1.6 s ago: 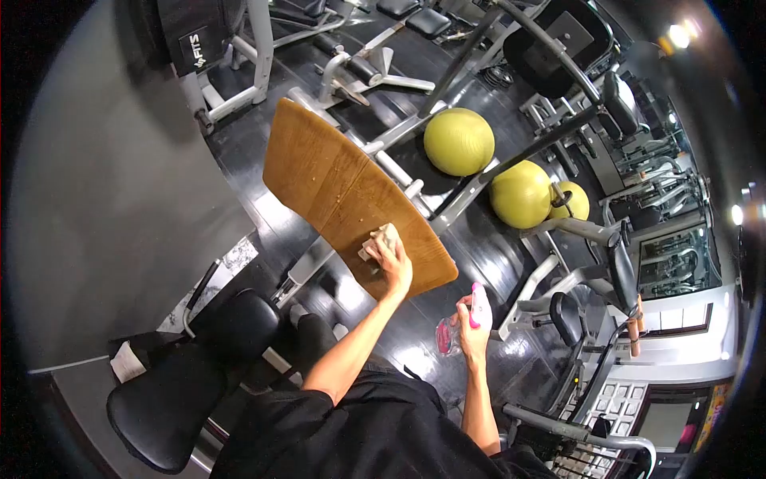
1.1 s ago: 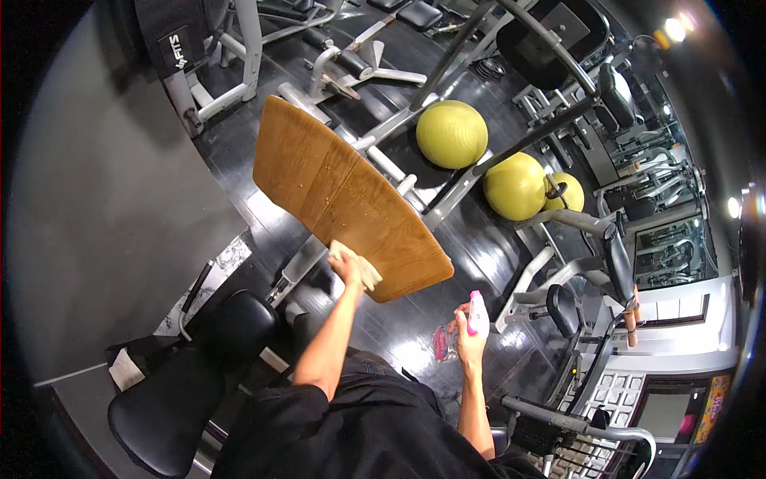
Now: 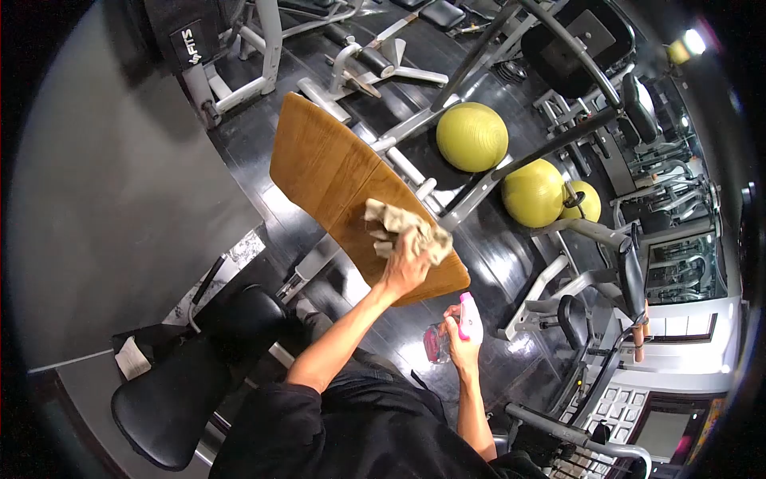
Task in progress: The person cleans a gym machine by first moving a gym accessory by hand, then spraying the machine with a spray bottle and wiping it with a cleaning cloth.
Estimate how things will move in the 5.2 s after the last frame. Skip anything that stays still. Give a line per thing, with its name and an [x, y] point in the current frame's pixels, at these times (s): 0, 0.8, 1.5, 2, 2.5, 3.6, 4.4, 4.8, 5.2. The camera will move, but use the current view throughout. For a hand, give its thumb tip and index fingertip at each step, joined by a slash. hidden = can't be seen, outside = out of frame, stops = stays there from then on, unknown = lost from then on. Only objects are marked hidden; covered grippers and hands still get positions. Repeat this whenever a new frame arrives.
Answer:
beige cleaning cloth: [405, 228] [377, 248] [405, 295] [394, 304] [445, 283] [380, 287] [347, 290] [404, 306] [433, 259]
pink and white spray bottle: [458, 328] [463, 336] [486, 346] [479, 346] [480, 344] [384, 338] [294, 298] [302, 291] [279, 293]
left hand: [423, 258]/[434, 244] [389, 268]/[387, 253] [400, 320]/[412, 315] [386, 286]/[394, 287] [440, 268]/[444, 281] [405, 340]/[383, 307] [311, 318]/[315, 272] [320, 310]/[321, 284] [297, 306]/[298, 291]
right hand: [446, 318]/[452, 308] [454, 326]/[459, 318] [480, 333]/[486, 324] [472, 333]/[480, 324] [474, 331]/[480, 324] [367, 361]/[377, 324] [358, 279]/[348, 281] [449, 312]/[444, 301] [430, 257]/[453, 253]

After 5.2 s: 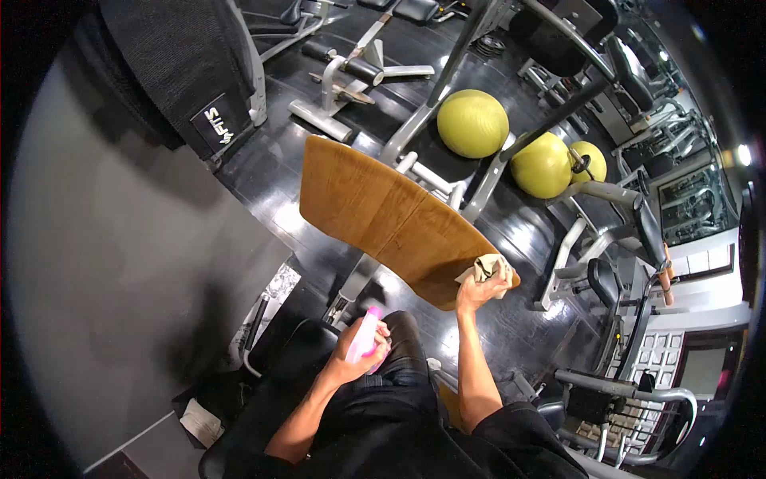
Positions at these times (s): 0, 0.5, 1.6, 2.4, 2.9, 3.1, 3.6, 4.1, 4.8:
beige cleaning cloth: [485, 268] [442, 223] [324, 186] [341, 231] [413, 287] [437, 303] [472, 329] [455, 340] [455, 290]
pink and white spray bottle: [366, 339] [326, 330] [310, 343] [322, 349] [333, 349] [339, 348] [351, 342] [361, 334] [367, 328]
left hand: [385, 345]/[384, 333] [346, 335]/[343, 333] [323, 342]/[311, 327] [333, 351]/[322, 335] [348, 351]/[341, 339] [352, 351]/[346, 338] [366, 347]/[364, 333] [378, 339]/[378, 326] [383, 333]/[384, 322]
right hand: [480, 267]/[502, 260] [425, 233]/[415, 208] [310, 179]/[296, 173] [332, 248]/[334, 247] [401, 292]/[397, 288] [429, 313]/[423, 303] [471, 315]/[470, 322] [476, 330]/[461, 324] [485, 285]/[481, 278]

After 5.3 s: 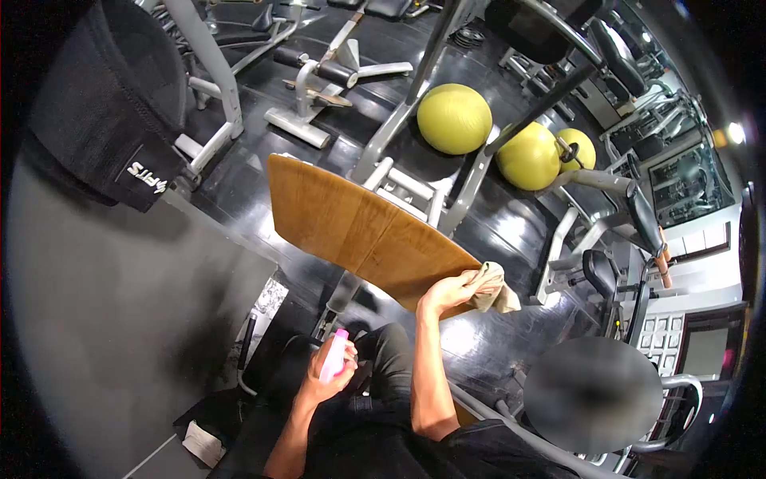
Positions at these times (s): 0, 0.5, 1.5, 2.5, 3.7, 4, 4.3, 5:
beige cleaning cloth: [493, 289] [350, 184] [323, 247] [308, 176] [423, 192] [412, 218] [407, 212] [420, 256]
pink and white spray bottle: [335, 358] [295, 368] [275, 386] [282, 378] [320, 362] [316, 364] [315, 365] [320, 359]
left hand: [354, 362]/[351, 352] [314, 367]/[308, 361] [293, 382]/[284, 376] [300, 372]/[294, 369] [335, 361]/[328, 351] [335, 364]/[328, 354] [332, 363]/[328, 354] [337, 359]/[334, 352]
right hand: [474, 271]/[497, 269] [312, 207]/[306, 176] [332, 269]/[328, 259] [320, 228]/[313, 208] [404, 248]/[393, 228] [410, 264]/[396, 250] [407, 253]/[393, 233] [422, 288]/[416, 279]

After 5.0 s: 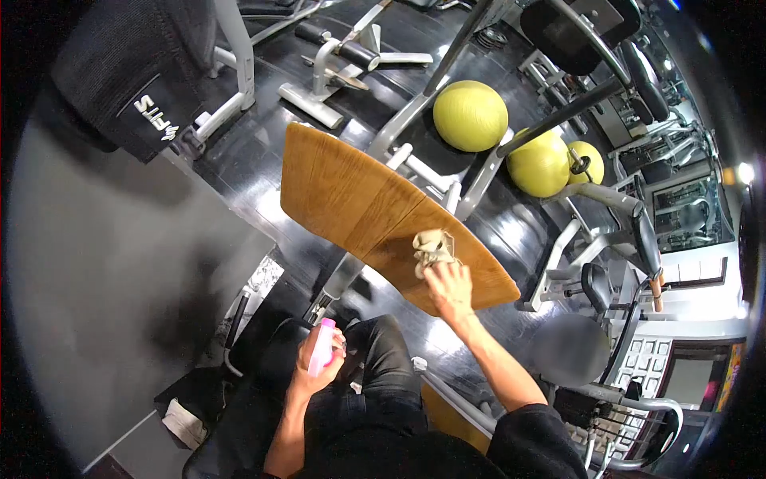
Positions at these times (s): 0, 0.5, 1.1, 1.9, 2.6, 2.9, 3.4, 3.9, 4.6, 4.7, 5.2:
beige cleaning cloth: [434, 249] [427, 300] [454, 295] [480, 296] [462, 292] [452, 295] [400, 345] [396, 343] [370, 242] [359, 243] [348, 280]
pink and white spray bottle: [323, 348] [327, 352] [320, 354] [313, 393] [329, 385] [328, 380] [329, 340] [346, 309] [338, 326] [336, 333] [333, 335]
left hand: [341, 350]/[339, 342] [345, 353]/[343, 343] [336, 355]/[333, 346] [332, 385]/[324, 377] [346, 379]/[338, 368] [345, 378]/[335, 369] [335, 340]/[331, 335] [351, 309]/[345, 305] [348, 324]/[343, 318] [346, 331]/[341, 326] [343, 332]/[337, 329]
right hand: [433, 283]/[428, 272] [430, 318]/[430, 313] [454, 318]/[452, 314] [473, 311]/[468, 305] [460, 311]/[453, 302] [451, 316]/[442, 303] [413, 342]/[412, 334] [411, 341]/[409, 341] [371, 242]/[374, 234] [359, 247]/[355, 237] [350, 259]/[353, 254]

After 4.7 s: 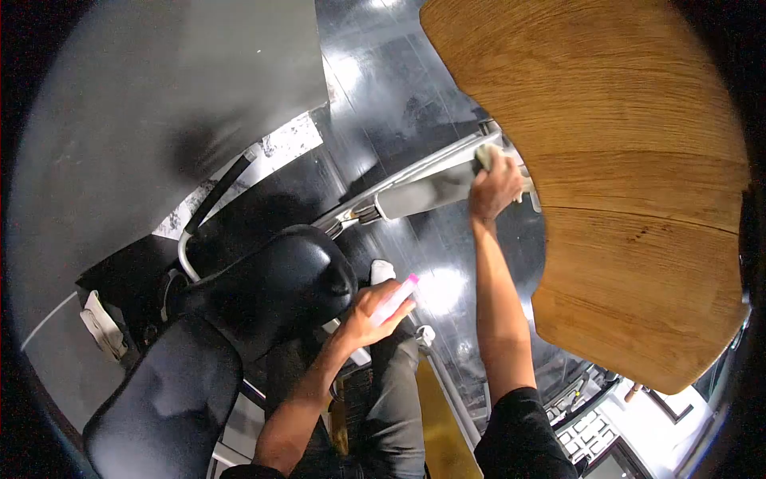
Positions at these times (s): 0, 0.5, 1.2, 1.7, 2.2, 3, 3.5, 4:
beige cleaning cloth: [493, 162] [438, 206] [415, 203] [500, 173] [402, 219] [395, 235] [466, 331] [574, 392]
pink and white spray bottle: [393, 301] [387, 304] [373, 297] [370, 301] [367, 314] [352, 367] [425, 450] outside
left hand: [413, 305]/[408, 292] [407, 305]/[400, 295] [394, 295]/[388, 288] [393, 301]/[387, 292] [391, 313]/[386, 306] [374, 367]/[373, 356] [441, 455]/[461, 431] outside
right hand: [490, 168]/[494, 150] [461, 177]/[464, 172] [391, 205]/[378, 182] [501, 179]/[517, 166] [422, 219]/[433, 207] [398, 240]/[407, 229] [495, 324]/[483, 307] [595, 385]/[589, 356]

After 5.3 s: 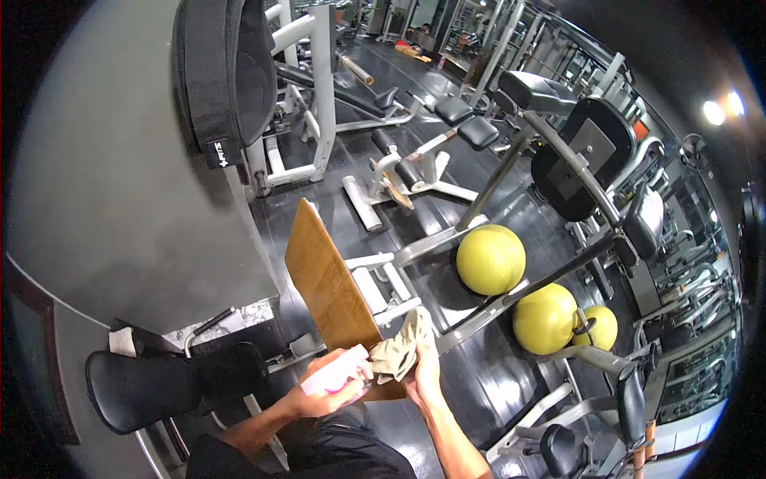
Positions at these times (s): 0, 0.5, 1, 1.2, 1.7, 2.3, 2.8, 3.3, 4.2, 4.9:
beige cleaning cloth: [401, 347] [413, 345] [428, 330] [444, 313] [455, 289] [430, 273] [419, 250] [391, 294] [406, 360] [417, 372]
pink and white spray bottle: [337, 372] [380, 388] [421, 391] [447, 386] [440, 367] [436, 357] [432, 354] [436, 355] [468, 386] [478, 401]
left hand: [363, 386]/[367, 367] [406, 388]/[400, 369] [444, 383]/[432, 374] [465, 372]/[453, 367] [457, 355]/[447, 354] [446, 345]/[436, 347] [432, 341]/[431, 348] [432, 345]/[432, 351] [462, 378]/[461, 382] [474, 393]/[471, 396]
right hand: [419, 339]/[412, 327] [423, 335]/[416, 319] [440, 310]/[424, 304] [449, 297]/[433, 297] [463, 273]/[447, 278] [435, 255]/[421, 261] [416, 231]/[407, 244] [389, 285]/[375, 285] [398, 359]/[385, 349] [408, 367]/[393, 361]

